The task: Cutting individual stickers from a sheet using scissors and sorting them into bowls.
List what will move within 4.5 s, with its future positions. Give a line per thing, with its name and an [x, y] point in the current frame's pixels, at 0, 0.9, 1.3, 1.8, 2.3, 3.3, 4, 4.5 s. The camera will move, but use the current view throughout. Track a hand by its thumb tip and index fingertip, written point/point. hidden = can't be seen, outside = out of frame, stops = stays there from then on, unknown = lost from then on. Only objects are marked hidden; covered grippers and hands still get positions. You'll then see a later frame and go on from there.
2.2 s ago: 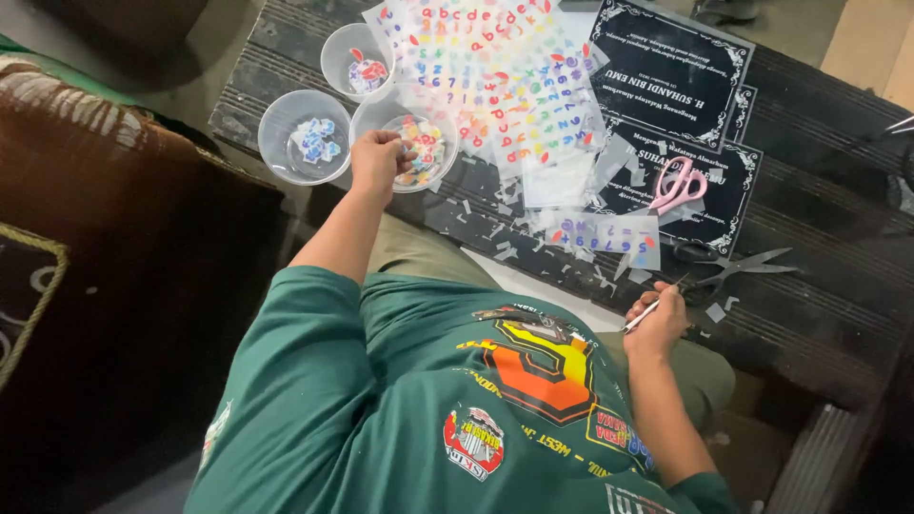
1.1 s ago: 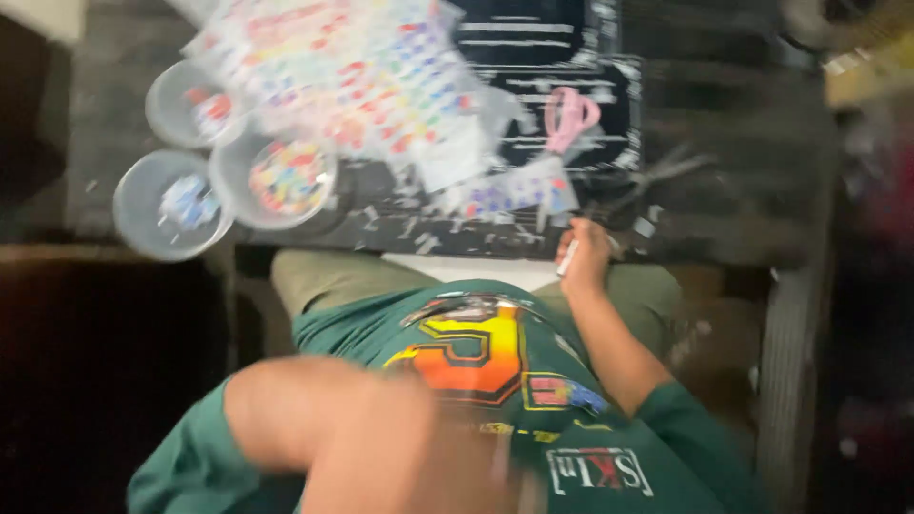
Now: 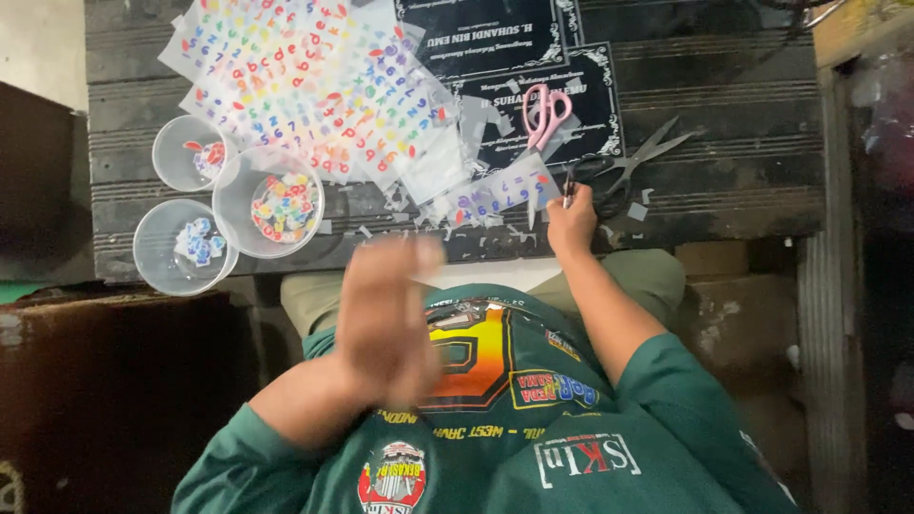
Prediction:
small metal thread snips: [568, 188] [547, 207] [563, 212] [535, 248] [528, 228] [531, 213] [543, 207] [540, 210]
sticker strip with purple numbers: [500, 196] [512, 193] [488, 197] [487, 205] [502, 233] [515, 253] [526, 257] [526, 259]
left hand: [425, 345]/[419, 310] [501, 210]/[490, 181] [492, 180]/[476, 156] [480, 195]/[477, 184] [487, 205]/[485, 190] [513, 225]/[513, 208] stops
right hand: [558, 200]/[565, 193] [536, 210]/[545, 193] [569, 195]/[551, 193] [535, 228]/[517, 230] [533, 224]/[511, 239] [533, 223]/[514, 248] [543, 223]/[526, 238] [539, 224]/[522, 254]

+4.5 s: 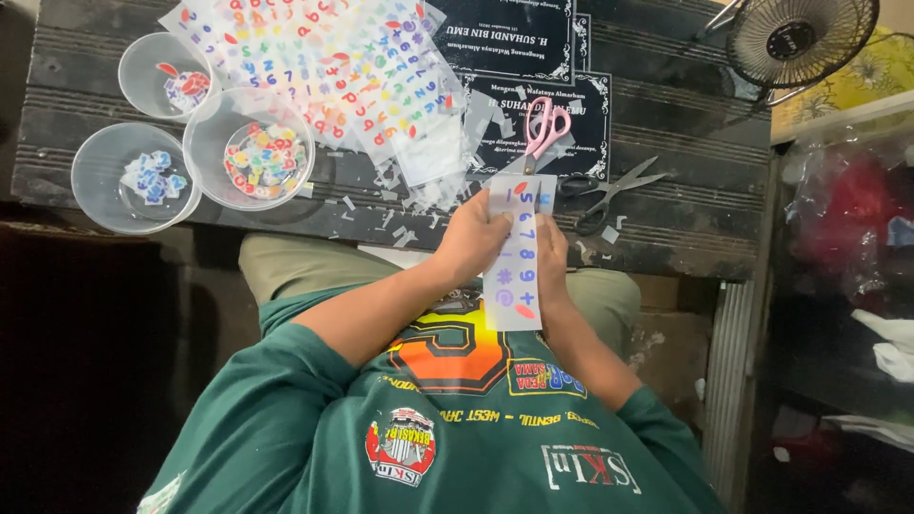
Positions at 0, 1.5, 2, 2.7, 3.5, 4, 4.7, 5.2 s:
small metal thread snips: [537, 208] [536, 207] [536, 206] [536, 208] [546, 215] [547, 218] [527, 243] [509, 239]
sticker strip with purple numbers: [516, 253] [510, 255] [507, 257] [505, 258] [466, 222] [501, 201] [496, 167] [498, 172]
left hand: [511, 219]/[516, 205] [507, 225]/[513, 214] [506, 224]/[514, 213] [504, 229]/[515, 216] [478, 196]/[473, 172] [478, 188]/[480, 171] [490, 184]/[493, 187] [497, 197]/[500, 198]
right hand: [534, 221]/[512, 248] [530, 219]/[512, 252] [527, 219]/[512, 252] [534, 217]/[515, 250] [533, 220]/[521, 221] [521, 214]/[527, 212] [540, 221]/[507, 221] [511, 224]/[492, 249]

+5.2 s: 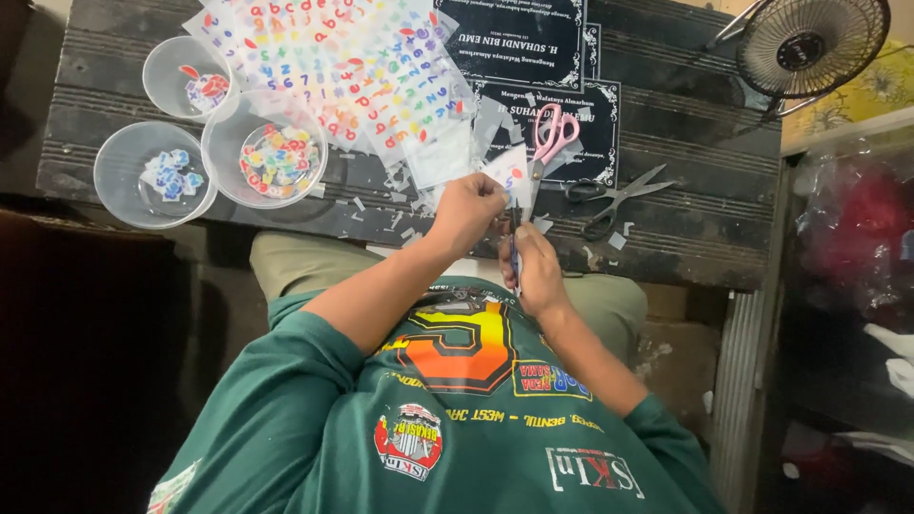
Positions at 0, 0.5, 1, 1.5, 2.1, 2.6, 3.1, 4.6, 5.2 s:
sticker strip with purple numbers: [507, 177] [508, 187] [510, 186] [513, 190] [516, 189] [516, 190] [517, 190] [524, 190] [535, 201]
left hand: [505, 201]/[508, 202] [508, 212]/[512, 213] [513, 213]/[515, 214] [512, 213]/[516, 212] [513, 214]/[516, 213] [511, 215]/[517, 214] [512, 216]/[517, 215] [511, 221]/[512, 221] [515, 222]/[515, 223]

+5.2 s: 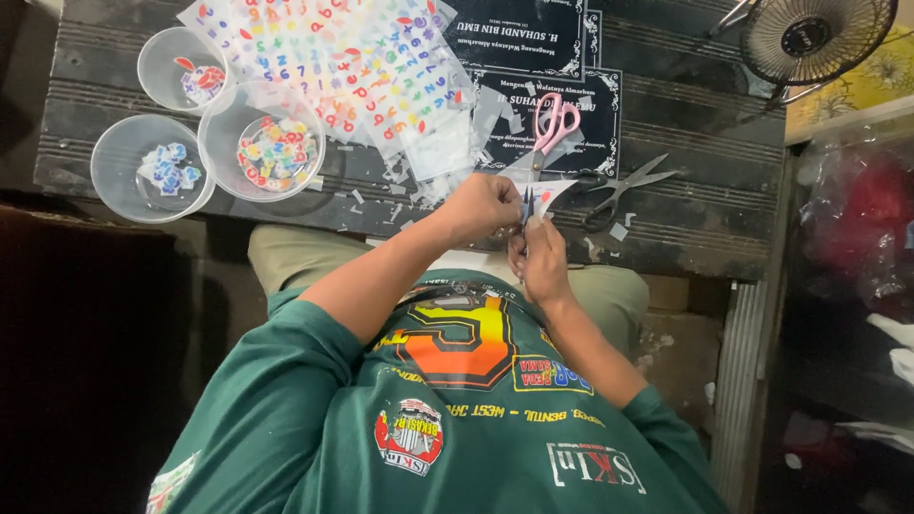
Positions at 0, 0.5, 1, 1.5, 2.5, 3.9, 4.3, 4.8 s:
small metal thread snips: [526, 220] [534, 229] [544, 212] [545, 215] [524, 240] [529, 218] stops
sticker strip with purple numbers: [536, 191] [452, 150] stops
small blue sticker cutout: hidden [509, 202] [502, 215] [514, 220] [507, 190] [526, 198] stops
left hand: [516, 213]/[515, 214] [505, 208]/[505, 210] [491, 214]/[498, 204] [510, 226]/[509, 213] [505, 188]/[506, 198] [519, 193]/[521, 205] stops
right hand: [534, 213]/[513, 243] [543, 214]/[519, 218] [526, 213]/[525, 210] [519, 223]/[521, 211] [537, 220]/[509, 218] [537, 219]/[515, 234] stops

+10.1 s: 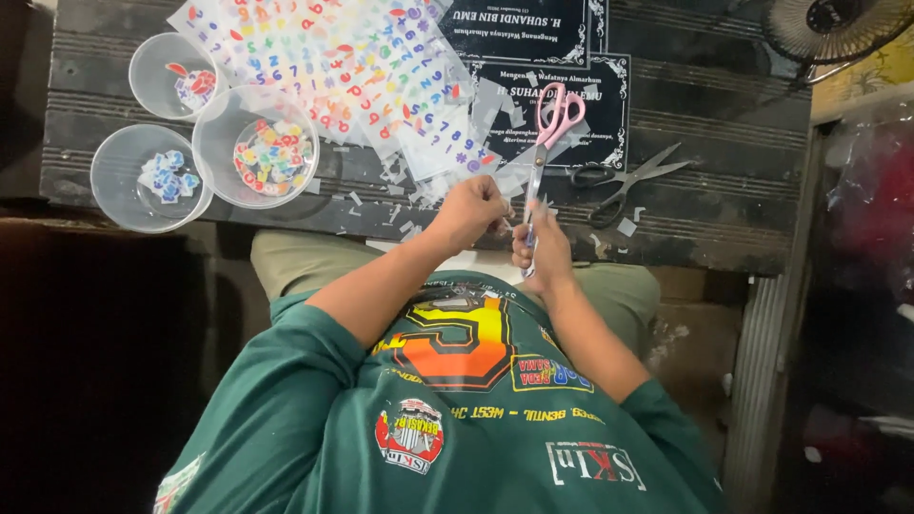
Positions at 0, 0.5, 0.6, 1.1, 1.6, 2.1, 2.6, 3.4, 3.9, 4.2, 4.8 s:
small metal thread snips: [533, 231] [551, 209] [546, 213] [555, 208] [523, 238] [525, 225] stops
small blue sticker cutout: [510, 216] [514, 215] [516, 217] [519, 218] [518, 201] stops
left hand: [502, 210]/[501, 213] [506, 214]/[511, 207] [506, 215]/[513, 210] [516, 217]/[512, 221] [510, 200]/[510, 209] stops
right hand: [538, 214]/[523, 219] [533, 214]/[538, 194] [528, 217]/[533, 195] [529, 216]/[540, 195] [529, 218]/[502, 245] [535, 217]/[510, 238] [534, 218]/[508, 233] stops

